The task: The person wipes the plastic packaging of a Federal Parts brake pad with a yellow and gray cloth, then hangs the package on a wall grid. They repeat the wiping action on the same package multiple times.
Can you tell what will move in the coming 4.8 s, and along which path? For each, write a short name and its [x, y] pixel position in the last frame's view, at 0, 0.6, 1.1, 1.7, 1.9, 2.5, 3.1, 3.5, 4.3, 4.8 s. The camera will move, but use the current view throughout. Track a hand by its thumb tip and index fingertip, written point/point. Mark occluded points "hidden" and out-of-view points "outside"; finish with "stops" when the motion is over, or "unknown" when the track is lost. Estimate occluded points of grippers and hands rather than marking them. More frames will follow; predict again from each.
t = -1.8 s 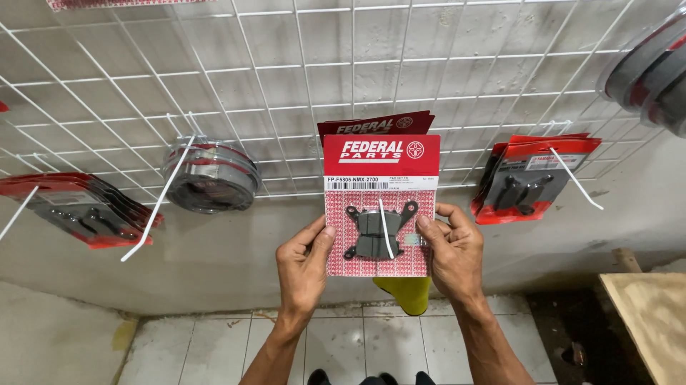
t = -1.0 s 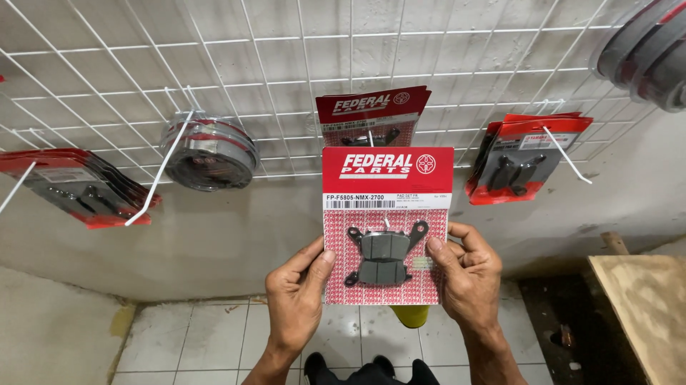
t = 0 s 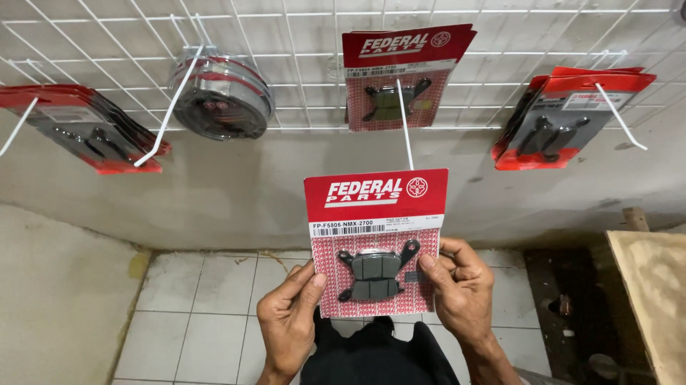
red Federal Parts brake pad package: [377, 245] [363, 261] [346, 249] [300, 245] [304, 251] [321, 239] [330, 249] [320, 230] [320, 240] [349, 237]
yellow and gray cloth: hidden hidden hidden [389, 271] [420, 278] [343, 257] [340, 255] [345, 230] [409, 264] [372, 248]
left hand: [323, 282]/[325, 257] [316, 295]/[320, 271] [325, 252]/[340, 252] [279, 247]/[285, 253] [283, 253]/[287, 255] [306, 256]/[323, 232] [314, 271]/[332, 262] [315, 248]/[339, 239] [304, 251]/[318, 247] [328, 256]/[346, 250]
right hand: [425, 262]/[423, 244] [406, 274]/[403, 258] [386, 250]/[387, 238] [425, 264]/[431, 246] [456, 277]/[460, 282] [390, 323]/[380, 304] [397, 306]/[392, 302] [345, 327]/[351, 270] [432, 290]/[424, 301] [360, 305]/[352, 279]

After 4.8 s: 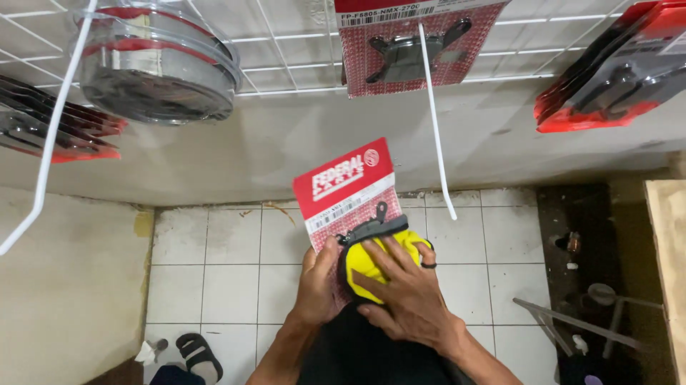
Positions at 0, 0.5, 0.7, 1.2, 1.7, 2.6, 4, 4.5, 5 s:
red Federal Parts brake pad package: [353, 217] [357, 220] [359, 214] [323, 217] [331, 217] [324, 207] [347, 224] [337, 226] [333, 241]
yellow and gray cloth: [384, 260] [389, 226] [382, 230] [392, 238] [393, 240] [384, 256] [375, 244] [354, 267] [359, 270]
left hand: [328, 242]/[349, 231] [335, 246]/[358, 240] [297, 252]/[353, 228] [279, 248]/[312, 204] [286, 251]/[317, 206] [281, 241]/[318, 199] [291, 252]/[336, 208] [288, 256]/[329, 210] [275, 266]/[321, 220]
right hand: [367, 301]/[357, 271] [368, 263]/[369, 215] [356, 268]/[351, 224] [354, 289]/[358, 248] [356, 286]/[350, 246] [353, 296]/[344, 254] [355, 280]/[347, 238] [342, 298]/[332, 260] [352, 305]/[341, 269]

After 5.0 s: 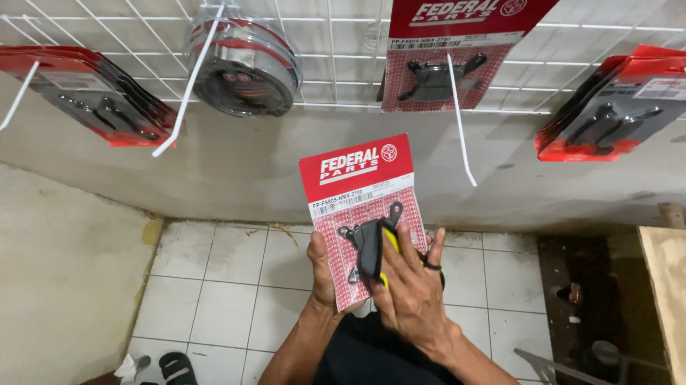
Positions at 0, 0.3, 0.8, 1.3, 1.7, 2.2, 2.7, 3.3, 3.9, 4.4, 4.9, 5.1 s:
red Federal Parts brake pad package: [366, 220] [366, 226] [371, 226] [362, 222] [375, 225] [361, 218] [354, 218] [360, 213] [360, 209] [362, 208] [352, 200] [361, 208]
yellow and gray cloth: [384, 250] [380, 257] [381, 247] [375, 260] [382, 242] [368, 272] [371, 261] [377, 250] [371, 247] [371, 245] [365, 251] [371, 248]
left hand: [317, 234]/[356, 204] [319, 242]/[360, 209] [324, 245]/[362, 215] [324, 243]/[359, 211] [333, 245]/[368, 210] [315, 237]/[349, 212] [306, 233]/[341, 201] [317, 231]/[348, 201] [319, 236]/[347, 202] [323, 235]/[352, 205] [307, 227]/[338, 192] [316, 230]/[348, 196]
right hand: [375, 282]/[369, 247] [369, 287]/[364, 252] [368, 276]/[363, 239] [368, 284]/[362, 250] [369, 267]/[367, 229] [356, 292]/[348, 256] [365, 273]/[360, 240] [371, 262]/[368, 224] [362, 256]/[358, 219] [358, 254]/[355, 217] [358, 265]/[356, 227] [360, 257]/[360, 221]

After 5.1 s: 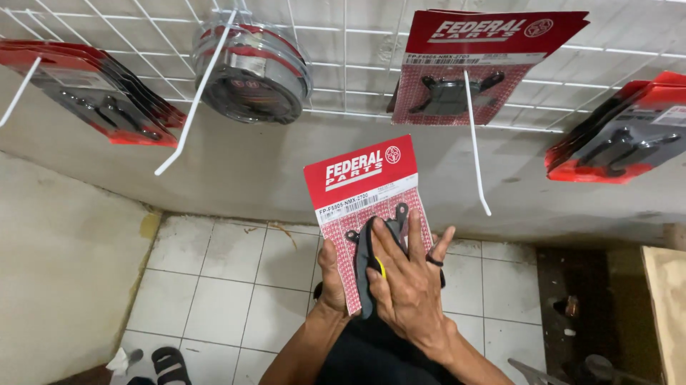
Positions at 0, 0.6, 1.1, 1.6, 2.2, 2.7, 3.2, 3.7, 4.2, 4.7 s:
red Federal Parts brake pad package: [371, 222] [366, 221] [357, 219] [365, 225] [351, 222] [361, 222] [375, 231] [372, 235] [372, 222] [359, 220]
yellow and gray cloth: [379, 264] [390, 258] [395, 271] [390, 261] [380, 277] [382, 275] [385, 269] [394, 262] [372, 267] [373, 276]
left hand: [324, 244]/[358, 209] [320, 247]/[357, 205] [313, 244]/[350, 202] [319, 248]/[355, 206] [302, 247]/[339, 204] [313, 247]/[347, 208] [334, 259]/[362, 218] [331, 259]/[370, 218] [331, 243]/[359, 215] [313, 239]/[345, 205]
right hand: [368, 274]/[369, 236] [388, 266]/[388, 229] [391, 275]/[390, 239] [380, 272]/[381, 232] [378, 289]/[377, 252] [373, 292]/[371, 255] [376, 271]/[372, 237] [389, 253]/[380, 231] [359, 282]/[355, 248] [377, 282]/[370, 250]

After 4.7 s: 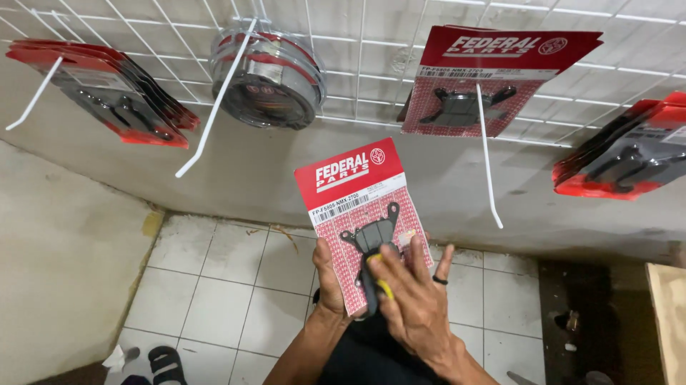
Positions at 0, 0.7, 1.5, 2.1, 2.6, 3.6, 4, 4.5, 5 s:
red Federal Parts brake pad package: [366, 225] [360, 219] [364, 224] [334, 220] [339, 223] [353, 260] [365, 261] [335, 240] [344, 238]
yellow and gray cloth: [378, 281] [379, 291] [369, 292] [399, 270] [366, 299] [411, 267] [419, 250] [412, 281] [407, 268]
left hand: [320, 242]/[352, 210] [315, 240]/[348, 203] [331, 241]/[356, 215] [303, 244]/[331, 202] [283, 254]/[310, 212] [333, 279]/[352, 255] [339, 278]/[363, 265] [311, 258]/[330, 239] [343, 268]/[338, 236]
right hand: [382, 288]/[376, 255] [379, 300]/[370, 278] [356, 308]/[349, 276] [396, 278]/[392, 249] [360, 315]/[350, 286] [397, 288]/[395, 255] [410, 276]/[407, 244] [426, 289]/[417, 257] [393, 286]/[394, 263]

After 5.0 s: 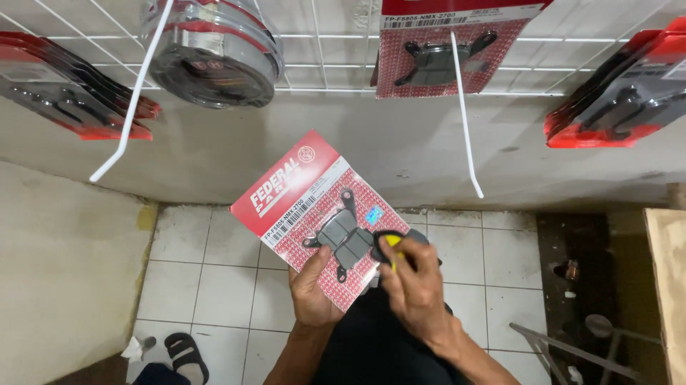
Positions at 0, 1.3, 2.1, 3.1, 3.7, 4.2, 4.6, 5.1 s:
red Federal Parts brake pad package: [325, 222] [374, 253] [385, 270] [371, 245] [389, 264] [383, 263] [383, 265] [363, 251]
yellow and gray cloth: [394, 248] [431, 223] [444, 222] [393, 237] [416, 210] [420, 192] [422, 188] [464, 205]
left hand: [325, 254]/[318, 221] [364, 290]/[365, 255] [368, 300]/[372, 262] [363, 282]/[362, 257] [377, 292]/[380, 257] [374, 294]/[371, 249] [374, 296]/[371, 255] [354, 282]/[353, 247]
right hand: [381, 267]/[381, 244] [417, 231]/[409, 230] [436, 221]/[427, 223] [376, 269]/[364, 246] [389, 238]/[378, 210] [391, 225]/[387, 191] [398, 211]/[394, 182] [509, 202]/[498, 217]

